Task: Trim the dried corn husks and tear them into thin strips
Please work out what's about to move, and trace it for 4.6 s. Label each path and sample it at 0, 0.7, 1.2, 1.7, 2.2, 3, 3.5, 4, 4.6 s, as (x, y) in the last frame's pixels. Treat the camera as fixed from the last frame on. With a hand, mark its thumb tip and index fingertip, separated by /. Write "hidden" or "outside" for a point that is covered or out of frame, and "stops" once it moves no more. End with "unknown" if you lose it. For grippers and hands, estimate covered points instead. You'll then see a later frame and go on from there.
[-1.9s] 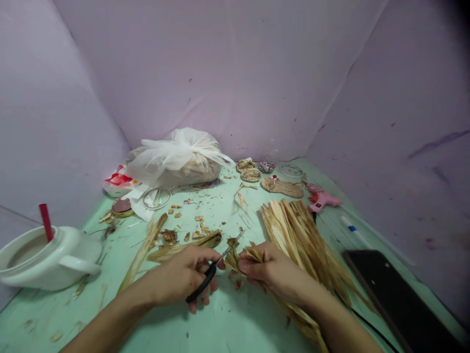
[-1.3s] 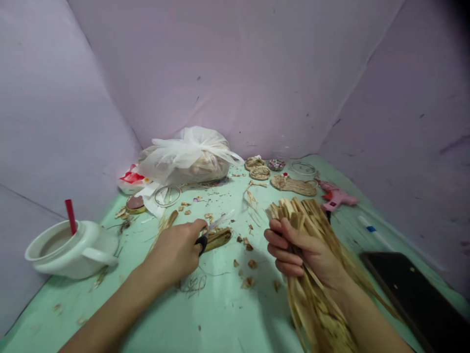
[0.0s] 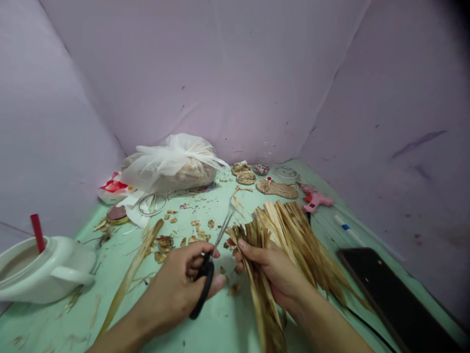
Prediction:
black-handled scissors: (210, 259) (208, 271) (209, 271) (210, 274) (183, 237) (153, 225) (220, 254) (211, 273) (178, 229)
bunch of brownish corn husks: (261, 284) (268, 288) (269, 285) (270, 289) (267, 289) (260, 278) (264, 277) (264, 279) (281, 274)
long narrow corn husk: (134, 267) (134, 267) (134, 267) (134, 267) (134, 267) (139, 271) (244, 280) (246, 285) hidden
left hand: (226, 281)/(223, 265) (209, 292)/(216, 290) (200, 300)/(218, 280) (202, 306)/(218, 282) (184, 254)/(186, 241) (164, 237)/(165, 221) (233, 280)/(228, 262) (213, 296)/(227, 274) (187, 237)/(182, 223)
right hand: (235, 241)/(237, 253) (230, 252)/(239, 256) (231, 254)/(238, 258) (232, 255)/(240, 265) (228, 258)/(236, 268) (228, 252)/(228, 250) (234, 242)/(239, 247) (235, 244)/(240, 249) (257, 228)/(254, 231)

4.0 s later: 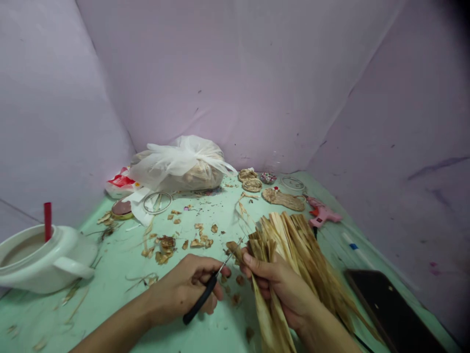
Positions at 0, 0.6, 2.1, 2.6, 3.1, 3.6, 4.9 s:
black-handled scissors: (214, 279) (183, 230) (230, 208) (309, 254) hidden hidden (175, 255)
bunch of brownish corn husks: (269, 292) (289, 289) (319, 309) (326, 307) hidden hidden (260, 265)
corn husk scraps: (182, 244) (182, 244) (182, 244) (182, 244) (182, 244) (132, 222) (117, 230)
left hand: (216, 305)/(230, 282) (192, 240)/(187, 225) (236, 214)/(232, 211) (296, 343)/(317, 310) (267, 295)/(265, 259) (155, 234)/(154, 217) (175, 260)/(162, 269)
right hand: (241, 252)/(245, 257) (266, 238)/(261, 241) (289, 253)/(282, 254) (321, 239)/(311, 241) unknown

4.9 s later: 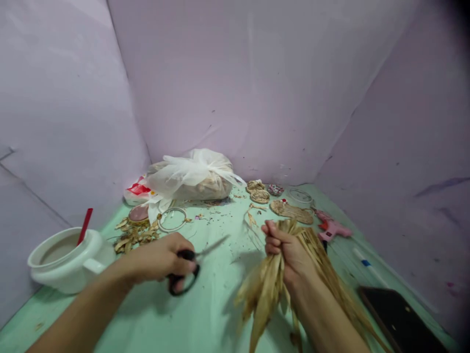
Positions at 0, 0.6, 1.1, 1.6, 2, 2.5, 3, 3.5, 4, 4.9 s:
black-handled scissors: (192, 261) (144, 247) stops
bunch of brownish corn husks: (273, 275) (372, 281) (372, 321) (271, 301) (228, 290) (243, 290) (226, 268) (221, 268) (201, 251) (235, 289)
stack of pale corn husks: (323, 270) (323, 270) (320, 283) (254, 273) (201, 268) (193, 274) stops
left hand: (193, 266)/(181, 274) (209, 235)/(202, 242) (302, 250)/(303, 251) (251, 264)/(249, 258) (210, 246)/(197, 223) (258, 277)/(250, 256) (244, 260)/(235, 245) (239, 257)/(234, 241) (219, 235)/(218, 219) (248, 288)/(246, 275)
right hand: (259, 224)/(264, 229) (324, 231)/(326, 231) (309, 263)/(318, 270) (242, 281)/(239, 273) (231, 245)/(226, 245) (249, 245)/(235, 247) (291, 288)/(280, 279) (295, 275)/(286, 268) unknown

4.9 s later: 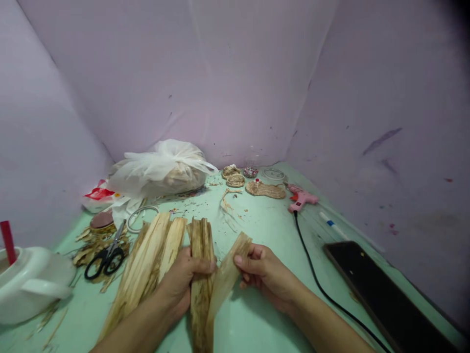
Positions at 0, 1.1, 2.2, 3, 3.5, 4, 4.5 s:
bunch of brownish corn husks: (202, 275) (197, 293) (201, 292) (200, 288) (200, 286) (202, 292) (200, 291)
thin corn husk strips: hidden hidden hidden (242, 239) (234, 255) (247, 265) (240, 259)
left hand: (214, 270)/(214, 258) (225, 260)/(221, 263) (229, 271)/(218, 273) (228, 261)/(215, 265) (226, 259)/(214, 264) (232, 269)/(224, 281) (226, 267)/(221, 270)
right hand: (233, 259)/(234, 262) (231, 252)/(228, 254) (225, 273)/(233, 278) (240, 245)/(246, 257) (232, 261)/(230, 252) (224, 268)/(232, 272) (232, 258)/(236, 269)

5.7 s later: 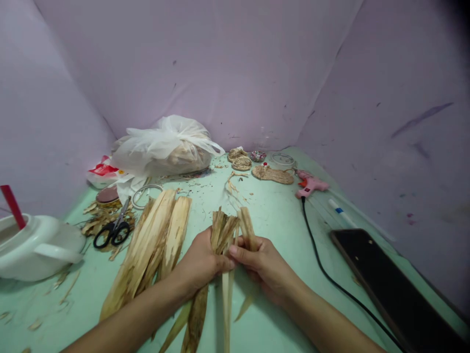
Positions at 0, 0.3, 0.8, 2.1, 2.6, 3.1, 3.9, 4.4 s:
bunch of brownish corn husks: (210, 270) (202, 268) (205, 268) (200, 260) (206, 266) (217, 270) (214, 272) (216, 265)
thin corn husk strips: (250, 245) (254, 244) (251, 246) (336, 218) (257, 246) (264, 241) (256, 244) (261, 240)
left hand: (238, 265)/(236, 245) (235, 248)/(226, 247) (232, 252)/(223, 254) (223, 234)/(216, 236) (235, 245)/(229, 251) (231, 239)/(239, 240) (241, 250)/(236, 245) (233, 246)/(233, 239)
right hand: (225, 248)/(234, 254) (231, 242)/(241, 249) (228, 251)/(236, 257) (339, 197)/(342, 199) (235, 234)/(235, 238) (238, 231)/(245, 238) (230, 242)/(238, 251) (240, 234)/(256, 245)

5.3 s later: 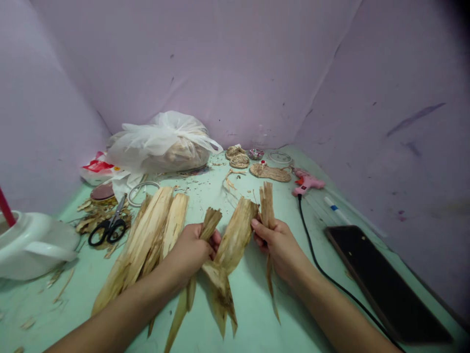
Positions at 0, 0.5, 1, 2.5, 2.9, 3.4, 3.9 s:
bunch of brownish corn husks: (197, 253) (175, 235) (183, 244) (217, 269) (205, 253) (217, 267) (218, 267)
thin corn husk strips: (268, 230) (278, 224) (280, 211) (247, 243) (317, 217) (253, 245) (250, 245)
left hand: (213, 256)/(219, 245) (199, 231)/(205, 223) (219, 226)/(213, 232) (238, 247)/(229, 246) (228, 234)/(209, 235) (236, 245)/(226, 243) (236, 248)/(222, 255)
right hand: (249, 219)/(258, 230) (262, 212)/(272, 220) (259, 213)/(255, 217) (231, 241)/(238, 253) (307, 196)/(303, 206) (226, 241)/(233, 243) (226, 240)/(231, 250)

